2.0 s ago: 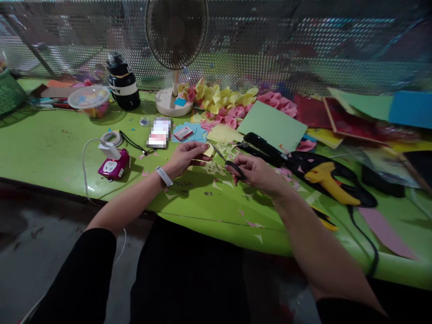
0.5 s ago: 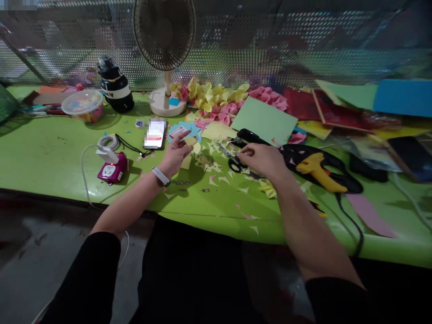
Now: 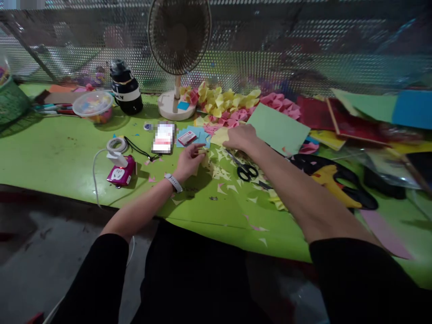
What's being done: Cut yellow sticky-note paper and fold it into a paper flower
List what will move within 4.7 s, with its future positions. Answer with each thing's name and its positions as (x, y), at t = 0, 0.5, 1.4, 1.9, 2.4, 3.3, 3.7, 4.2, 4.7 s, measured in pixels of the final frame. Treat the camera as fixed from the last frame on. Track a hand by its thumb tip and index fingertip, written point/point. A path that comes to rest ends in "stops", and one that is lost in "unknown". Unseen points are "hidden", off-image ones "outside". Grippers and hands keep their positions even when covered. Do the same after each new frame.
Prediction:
yellow sticky-note paper: (221, 137) (221, 137) (221, 164) (227, 164) (242, 196) (222, 180) (219, 180) stops
left hand: (206, 155)/(207, 147) (204, 153)/(206, 149) (214, 158)/(216, 160) (225, 169)/(226, 158) (233, 193)/(241, 181) (229, 182)/(226, 180) (229, 185)/(226, 183) stops
right hand: (225, 143)/(229, 138) (227, 139)/(226, 140) (223, 169)/(220, 170) (228, 168)/(229, 169) (243, 163)/(246, 170) (228, 132)/(226, 130) (222, 137)/(217, 133) (226, 132)/(225, 127) (220, 135)/(221, 135)

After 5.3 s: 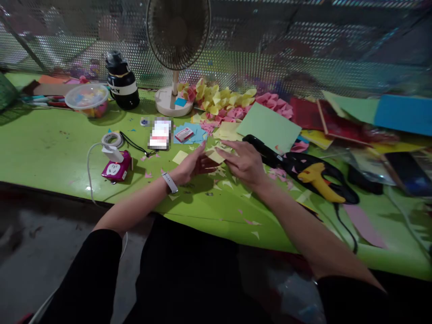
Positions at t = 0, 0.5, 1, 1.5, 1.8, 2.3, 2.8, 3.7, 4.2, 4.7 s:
yellow sticky-note paper: (216, 157) (220, 157) (216, 158) (217, 157) (219, 159) (222, 161) (223, 163) stops
left hand: (211, 146)/(215, 156) (217, 156)/(214, 160) (214, 154)/(210, 157) (216, 155)/(213, 157) (216, 157)/(211, 158) (224, 164)/(223, 157) (225, 166)/(224, 158) (226, 169)/(224, 160) (223, 164)/(219, 154) (222, 170)/(220, 155)
right hand: (223, 154)/(214, 148) (229, 155)/(226, 148) (226, 122)/(224, 117) (222, 169)/(217, 166) (222, 172)/(220, 162) (229, 164)/(228, 163) (228, 164)/(229, 163) (229, 165)/(234, 175) (226, 170)/(229, 176) (225, 171)/(231, 177)

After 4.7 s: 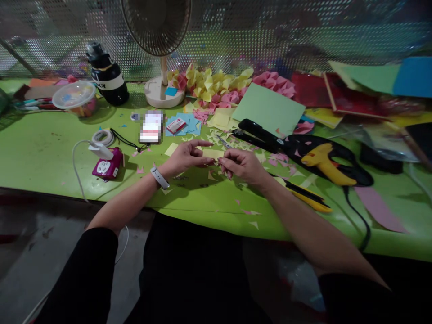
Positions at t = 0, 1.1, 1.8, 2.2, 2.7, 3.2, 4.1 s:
black-handled scissors: (225, 144) (225, 144) (225, 144) (225, 144) (225, 144) (225, 144) (233, 151)
left hand: (214, 161)/(212, 145) (212, 156)/(208, 158) (213, 161)/(214, 158) (215, 162)/(216, 160) (215, 162)/(214, 161) (217, 167)/(214, 170) (213, 156)/(208, 158)
right hand: (216, 161)/(224, 167) (218, 166)/(209, 161) (215, 160)/(218, 161) (215, 160)/(219, 161) (215, 159)/(222, 161) (212, 163)/(222, 172) (235, 158)/(242, 155)

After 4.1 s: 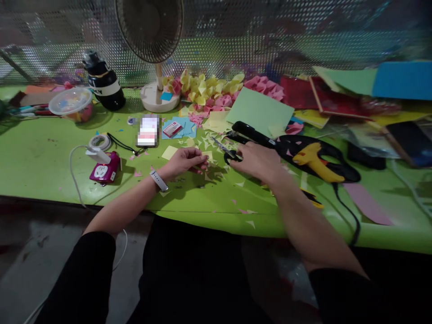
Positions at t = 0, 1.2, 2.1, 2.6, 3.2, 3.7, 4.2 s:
black-handled scissors: (227, 153) (219, 158) (217, 159) (218, 159) (218, 160) (218, 159) (223, 148)
yellow sticky-note paper: (207, 157) (202, 146) (202, 148) (200, 145) (202, 150) (203, 151) (201, 148)
left hand: (208, 158)/(204, 160) (201, 144)/(197, 148) (199, 144)/(197, 148) (198, 142)/(196, 145) (202, 147)/(201, 150) (202, 148)/(201, 151) (198, 142)/(198, 148)
right hand: (230, 159)/(237, 156) (215, 168)/(223, 167) (211, 169)/(220, 168) (212, 168)/(223, 169) (213, 169)/(222, 169) (213, 168)/(223, 169) (221, 157)/(230, 156)

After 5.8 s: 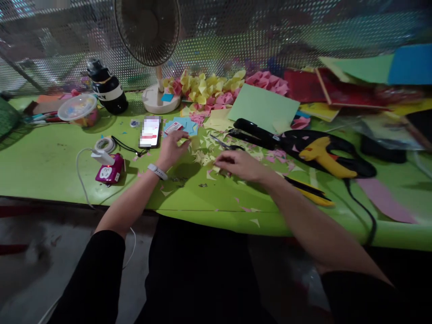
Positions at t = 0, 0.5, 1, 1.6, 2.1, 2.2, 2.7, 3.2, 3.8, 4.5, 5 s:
yellow sticky-note paper: (217, 168) (209, 155) (214, 157) (214, 163) (214, 160) (215, 159) (214, 160) (212, 155) (213, 156) (211, 154) (210, 151)
left hand: (190, 142)/(189, 140) (206, 153)/(204, 148) (210, 157)/(203, 154) (212, 158)/(212, 161) (210, 155)/(212, 157) (210, 156)/(211, 157) (214, 162)/(214, 160) (211, 158)/(211, 155) (212, 159)/(211, 159) (211, 157)/(208, 160) (205, 151)/(200, 155)
right hand: (213, 163)/(215, 167) (210, 158)/(214, 158) (217, 152)/(220, 153) (217, 162)/(216, 165) (218, 159)/(220, 160) (219, 159)/(220, 161) (219, 160)/(219, 163) (215, 156)/(222, 157) (214, 157)/(222, 160) (214, 155)/(220, 158) (241, 131)/(245, 131)

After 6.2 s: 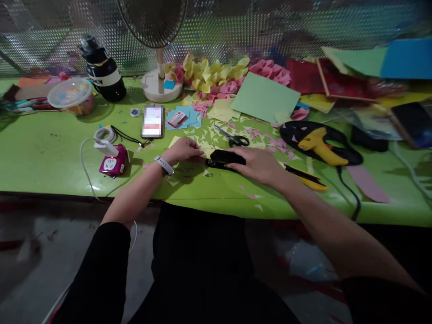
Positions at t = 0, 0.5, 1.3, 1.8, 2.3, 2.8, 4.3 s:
yellow sticky-note paper: (206, 151) (214, 158) (210, 153) (210, 152) (210, 152) (209, 152) hidden
left hand: (205, 155)/(201, 156) (213, 160)/(208, 158) (216, 160)/(206, 156) (216, 159)/(206, 155) (214, 160)/(205, 154) (212, 159)/(205, 154) (241, 140)/(240, 148)
right hand: (226, 164)/(222, 154) (222, 158)/(224, 150) (203, 137)/(200, 133) (204, 137)/(201, 135) (204, 137)/(200, 136) (204, 139)/(200, 138) (200, 144)/(194, 136)

